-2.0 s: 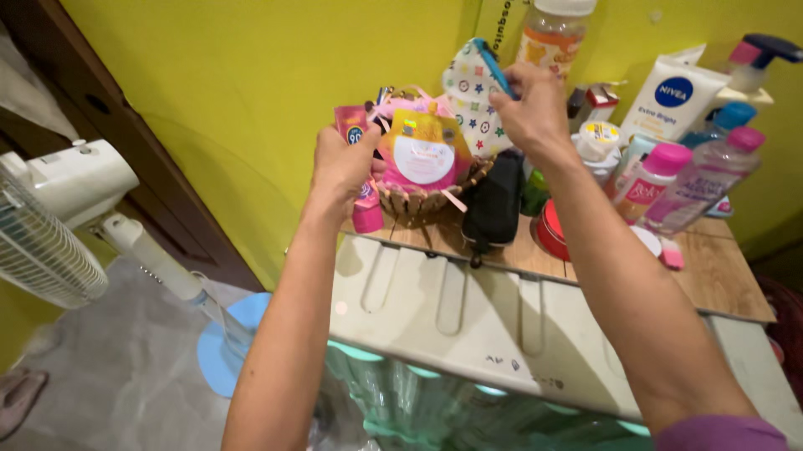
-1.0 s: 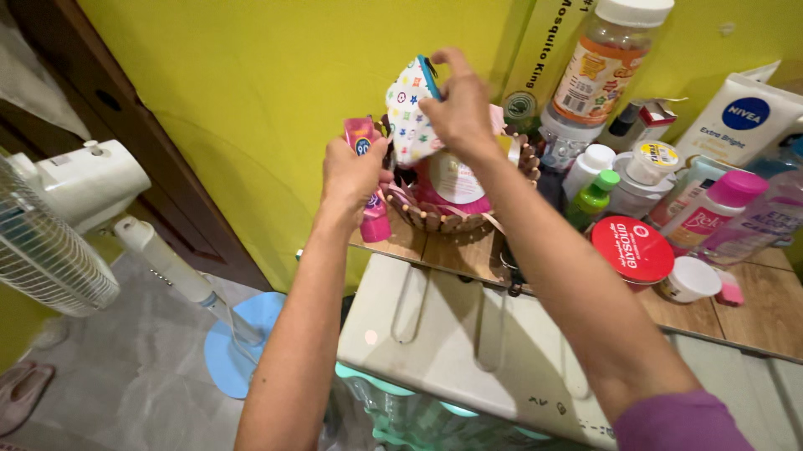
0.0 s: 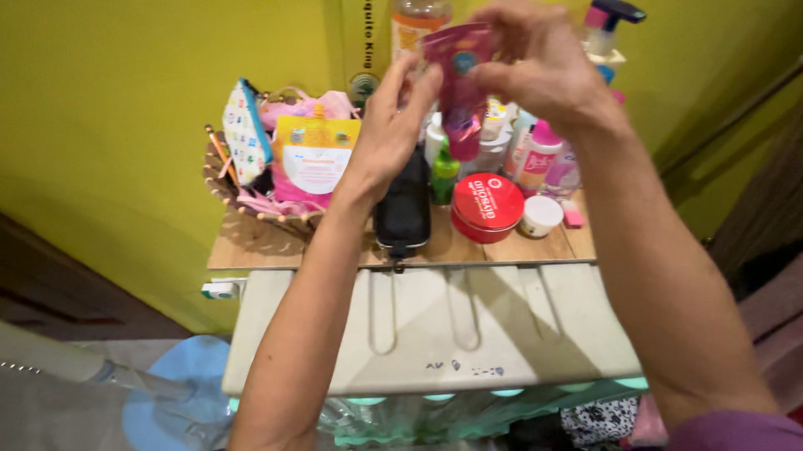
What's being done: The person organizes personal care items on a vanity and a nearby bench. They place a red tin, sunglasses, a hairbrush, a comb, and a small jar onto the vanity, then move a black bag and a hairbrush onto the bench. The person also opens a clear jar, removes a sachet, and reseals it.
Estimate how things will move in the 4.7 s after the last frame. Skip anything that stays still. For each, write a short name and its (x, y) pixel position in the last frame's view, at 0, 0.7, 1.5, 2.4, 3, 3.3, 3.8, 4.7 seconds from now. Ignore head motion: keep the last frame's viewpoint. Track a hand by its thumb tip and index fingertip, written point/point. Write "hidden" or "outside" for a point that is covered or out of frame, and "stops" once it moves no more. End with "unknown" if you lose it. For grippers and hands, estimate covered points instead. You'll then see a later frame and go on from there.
pink squeeze tube: (462, 88) (513, 126) (494, 150) (508, 143) stops
round red tin: (487, 207) (515, 201) (515, 210) (525, 207) (536, 211) stops
small white jar: (541, 215) (541, 215) (541, 215) (562, 201) (532, 187) stops
small pink and white block: (572, 215) (572, 215) hidden hidden hidden hidden (586, 203) hidden
left hand: (434, 80)/(423, 62) (511, 225)/(491, 184) (509, 243)/(504, 197) (522, 242)/(507, 188) (521, 236)/(505, 179) (511, 184)/(503, 157) (501, 165)/(505, 148) (594, 218)/(597, 209)
right hand: (469, 80)/(464, 42) (532, 112)/(533, 103) (505, 139)/(508, 118) (553, 203)/(567, 193) (531, 203)/(551, 179) (552, 204)/(566, 179) (593, 201)/(605, 192) (585, 227)/(594, 217)

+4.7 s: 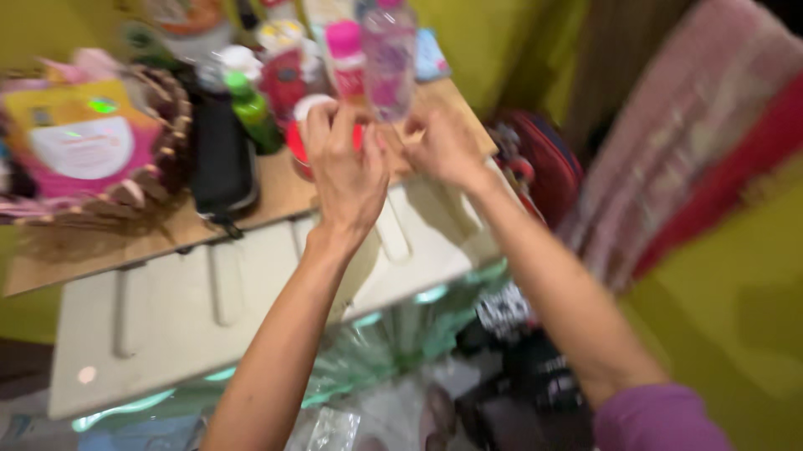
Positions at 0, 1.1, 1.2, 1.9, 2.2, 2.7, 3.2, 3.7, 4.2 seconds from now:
left hand: (371, 129)/(365, 119) outside outside outside outside outside outside outside outside
right hand: (407, 142)/(413, 128) outside outside outside outside outside outside outside outside

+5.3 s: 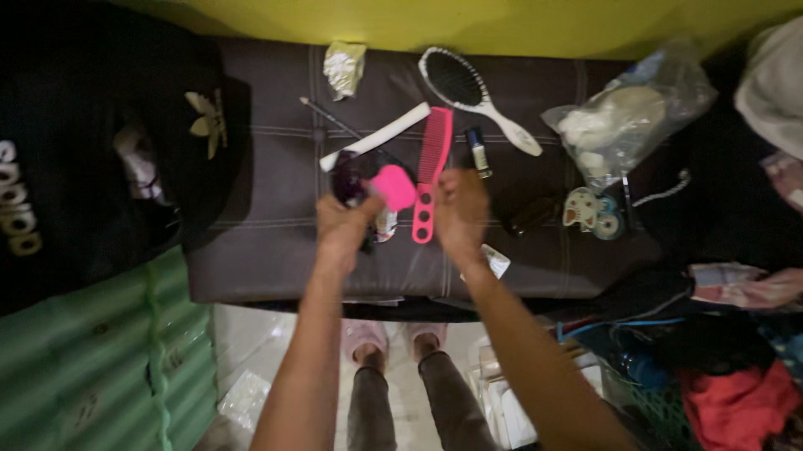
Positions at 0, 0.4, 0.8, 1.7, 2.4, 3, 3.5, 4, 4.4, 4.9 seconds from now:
black sunglasses: (351, 190) (453, 189) (458, 200) (407, 240) (496, 229) (517, 225) (504, 216) (493, 208) (479, 210) (471, 256)
bright pink fine-tooth comb: (391, 188) (477, 199) (476, 211) (438, 228) (513, 230) (528, 233) (511, 222) (497, 213) (480, 212) (473, 233)
clear plastic bag of cotton balls: (625, 119) (625, 119) (639, 135) (424, 220) (537, 234) (557, 227) (538, 218) (525, 211) (506, 212) (508, 252)
correction tape dispenser: (606, 219) (606, 219) (606, 219) (606, 219) (606, 219) (752, 229) hidden hidden hidden hidden
metal nail clipper: hidden hidden hidden (607, 238) (598, 223) (600, 216) hidden hidden hidden hidden
left hand: (384, 199)/(376, 194) (467, 206)/(461, 202) (468, 216)/(463, 213) (421, 235)/(418, 217) (495, 235)/(487, 221) (512, 236)/(504, 228) (498, 225)/(489, 211) (485, 216)/(480, 205) (468, 216)/(460, 207) (458, 245)/(446, 230)
right hand: (433, 185)/(440, 182) (594, 151)/(651, 150) (604, 151)/(625, 137) (417, 216)/(411, 201) (573, 241)/(591, 219) (595, 231)/(601, 228) (575, 211)/(600, 197) (572, 220)/(591, 217) (599, 215)/(617, 205) (571, 202)/(584, 200)

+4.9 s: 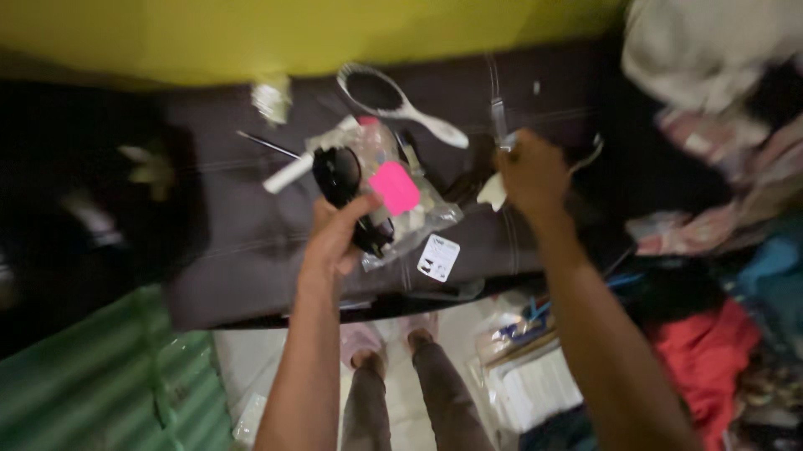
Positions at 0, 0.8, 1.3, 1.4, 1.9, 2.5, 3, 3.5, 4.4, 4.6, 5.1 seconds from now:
black pen: (501, 128) outside hidden hidden hidden hidden hidden hidden hidden hidden hidden

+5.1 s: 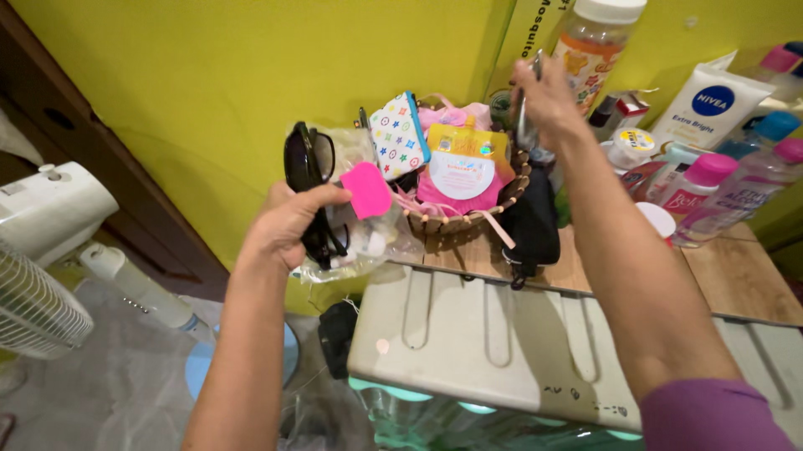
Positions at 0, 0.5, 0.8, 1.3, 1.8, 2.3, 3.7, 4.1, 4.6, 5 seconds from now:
black sunglasses: (314, 194) (351, 196) (351, 196) (348, 199) (297, 213) (320, 214) (274, 205) (275, 211) (321, 211) (417, 195)
bright pink fine-tooth comb: (365, 190) (399, 197) (399, 198) (394, 200) (349, 209) (375, 207) (384, 190) hidden hidden hidden
clear plastic bag of cotton balls: (355, 210) (392, 214) (391, 214) (389, 216) (344, 235) (372, 235) (329, 221) (331, 228) (369, 227) (477, 205)
correction tape dispenser: (522, 119) (510, 131) stops
metal nail clipper: (537, 66) (518, 88) (503, 99) (530, 87) (405, 161) hidden hidden hidden hidden hidden
left hand: (346, 192)/(341, 186) (381, 198)/(376, 192) (379, 200)/(373, 195) (377, 201)/(371, 195) (329, 212)/(323, 206) (351, 213)/(341, 204) (308, 194)/(288, 192) (307, 198)/(298, 199) (345, 200)/(346, 196) (449, 186)/(437, 177)
right hand: (522, 66)/(522, 77) (504, 87)/(498, 89) (489, 109)/(496, 115) (533, 52)/(516, 76) (400, 174)/(410, 170) (404, 153)/(408, 162) (385, 192)/(399, 192) (380, 192)/(394, 193) (371, 179)/(373, 131) (488, 173)/(481, 135)

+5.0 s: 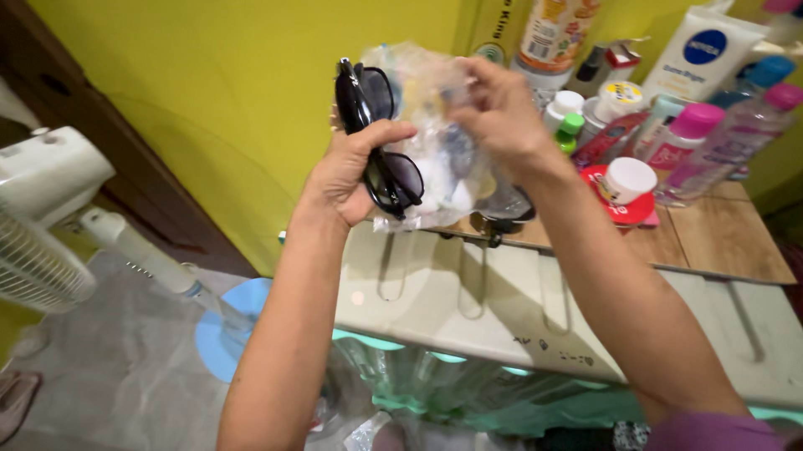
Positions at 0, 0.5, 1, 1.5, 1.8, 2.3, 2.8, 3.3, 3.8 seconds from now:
black sunglasses: (376, 138) (376, 118) (392, 133) (497, 112) (548, 62) (540, 137) (525, 171) (524, 168) (513, 163)
clear plastic bag of cotton balls: (427, 140) (488, 231) (476, 251) (480, 263) stops
left hand: (406, 127)/(396, 121) (416, 110)/(408, 104) (427, 119)/(419, 125) (517, 149)/(484, 120) (552, 147)/(498, 55) (544, 195)/(523, 139) (533, 203)/(512, 182) (510, 188)/(505, 166) (463, 198)/(433, 174)
right hand: (450, 117)/(441, 79) (488, 187)/(471, 167) (468, 197)/(464, 164) (492, 131)/(487, 99) (551, 62)/(555, 28) (567, 116)/(548, 106) (532, 173)/(554, 141) (526, 175)/(547, 148) (521, 215)/(540, 193)

